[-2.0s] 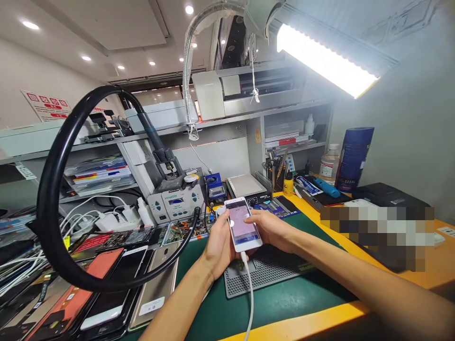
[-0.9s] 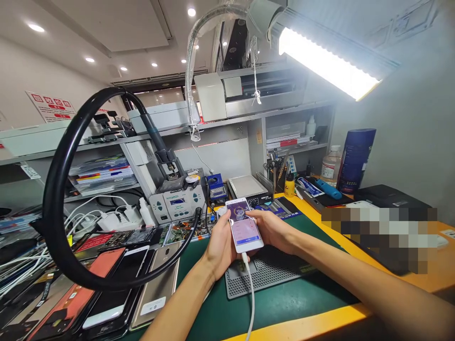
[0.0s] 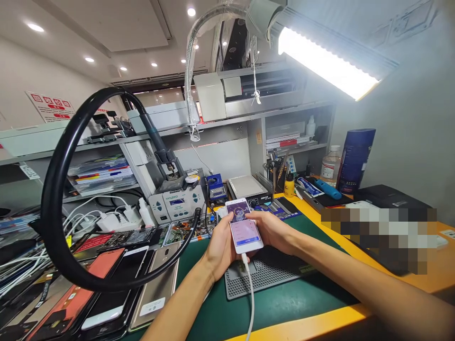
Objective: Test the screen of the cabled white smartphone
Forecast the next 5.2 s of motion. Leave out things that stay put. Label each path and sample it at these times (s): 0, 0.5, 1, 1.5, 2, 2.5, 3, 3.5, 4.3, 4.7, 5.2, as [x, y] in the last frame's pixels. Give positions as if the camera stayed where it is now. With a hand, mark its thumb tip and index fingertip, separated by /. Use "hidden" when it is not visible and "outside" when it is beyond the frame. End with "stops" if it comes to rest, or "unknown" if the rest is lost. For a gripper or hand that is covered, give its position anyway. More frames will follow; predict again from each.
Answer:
left hand: [235, 212]/[256, 220] [238, 214]/[255, 217] [236, 217]/[253, 217] [234, 212]/[253, 216] [232, 210]/[255, 219] [232, 211]/[256, 220] [228, 209]/[251, 215] [226, 208]/[253, 216] [224, 207]/[251, 212] [220, 206]/[251, 213] [220, 209]/[251, 216]
right hand: [245, 216]/[239, 224] [245, 216]/[238, 223] [246, 225]/[236, 220] [246, 218]/[236, 222] [245, 214]/[236, 224] [246, 213]/[236, 222] [257, 205]/[254, 209] [255, 199]/[259, 213] [251, 213]/[251, 213] [249, 203]/[235, 215] [247, 205]/[232, 216]

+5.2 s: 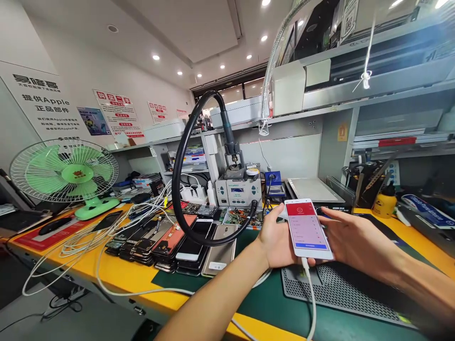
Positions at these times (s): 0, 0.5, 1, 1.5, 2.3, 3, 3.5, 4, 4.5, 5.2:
left hand: [282, 206]/[322, 224] [283, 207]/[322, 223] [293, 211]/[321, 226] [295, 213]/[321, 227] [304, 215]/[332, 237] [302, 216]/[329, 236] [303, 216]/[328, 237] [302, 217]/[326, 235] [301, 217]/[325, 235] [298, 216]/[322, 233]
right hand: [319, 210]/[296, 217] [312, 217]/[296, 218] [312, 214]/[296, 221] [315, 216]/[299, 219] [316, 209]/[301, 224] [314, 212]/[300, 224] [316, 210]/[299, 222] [316, 211]/[299, 224] [316, 213]/[298, 224] [314, 216]/[301, 224]

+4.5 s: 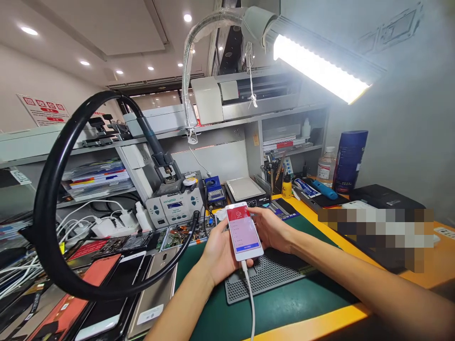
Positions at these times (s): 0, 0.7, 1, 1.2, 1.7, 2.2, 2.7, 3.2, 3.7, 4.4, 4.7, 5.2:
right hand: [245, 210]/[234, 224] [244, 212]/[236, 223] [245, 215]/[237, 224] [245, 215]/[237, 224] [245, 215]/[238, 224] [245, 215]/[237, 224] [245, 217]/[238, 224] [245, 216]/[235, 222] [245, 216]/[235, 221] [246, 231]/[235, 224] stops

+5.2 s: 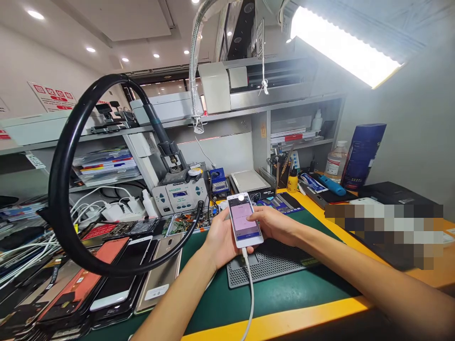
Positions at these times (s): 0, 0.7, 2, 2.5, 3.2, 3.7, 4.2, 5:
white smartphone: [245, 220] [245, 220] [244, 220] [244, 220] [244, 220] [244, 225] [251, 242] [251, 248]
white charging cable: [252, 295] [253, 294] [253, 294] [253, 295] [252, 293] [252, 301] [256, 322] [252, 340]
left hand: [235, 208]/[254, 215] [236, 207]/[255, 218] [233, 206]/[254, 217] [233, 206]/[254, 217] [234, 204]/[256, 217] [235, 204]/[252, 217] [247, 216]/[253, 237] [220, 261]/[212, 267]
right hand: [247, 221]/[239, 215] [248, 209]/[239, 217] [247, 206]/[239, 215] [247, 206]/[240, 215] [247, 202]/[240, 213] [265, 190]/[267, 202] [268, 195]/[274, 202] [265, 199]/[272, 205]

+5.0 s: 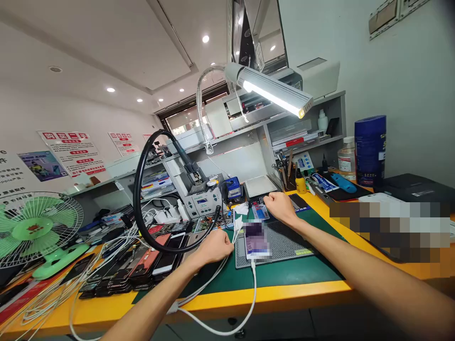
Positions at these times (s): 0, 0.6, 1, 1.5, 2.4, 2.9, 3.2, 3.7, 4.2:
left hand: [230, 249]/[222, 251] [226, 237]/[224, 240] [231, 228]/[228, 230] [236, 230]/[233, 227] [239, 220]/[234, 225] [238, 213]/[234, 215] [234, 216]/[235, 218] [236, 222]/[235, 222] [234, 231]/[236, 231]

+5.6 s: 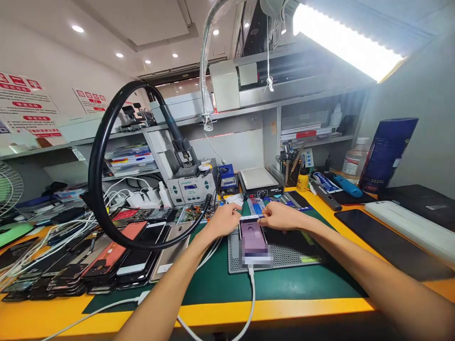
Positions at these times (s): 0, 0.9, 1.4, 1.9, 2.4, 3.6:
left hand: [236, 213]/[242, 210] [234, 216]/[242, 212] [234, 216]/[243, 212] [233, 218]/[243, 212] [235, 221]/[243, 211] [249, 265]/[242, 209]
right hand: [259, 224]/[271, 223] [257, 239]/[274, 226] [260, 224]/[271, 221] [257, 220]/[270, 218] [255, 208]/[266, 216] [257, 205]/[262, 212]

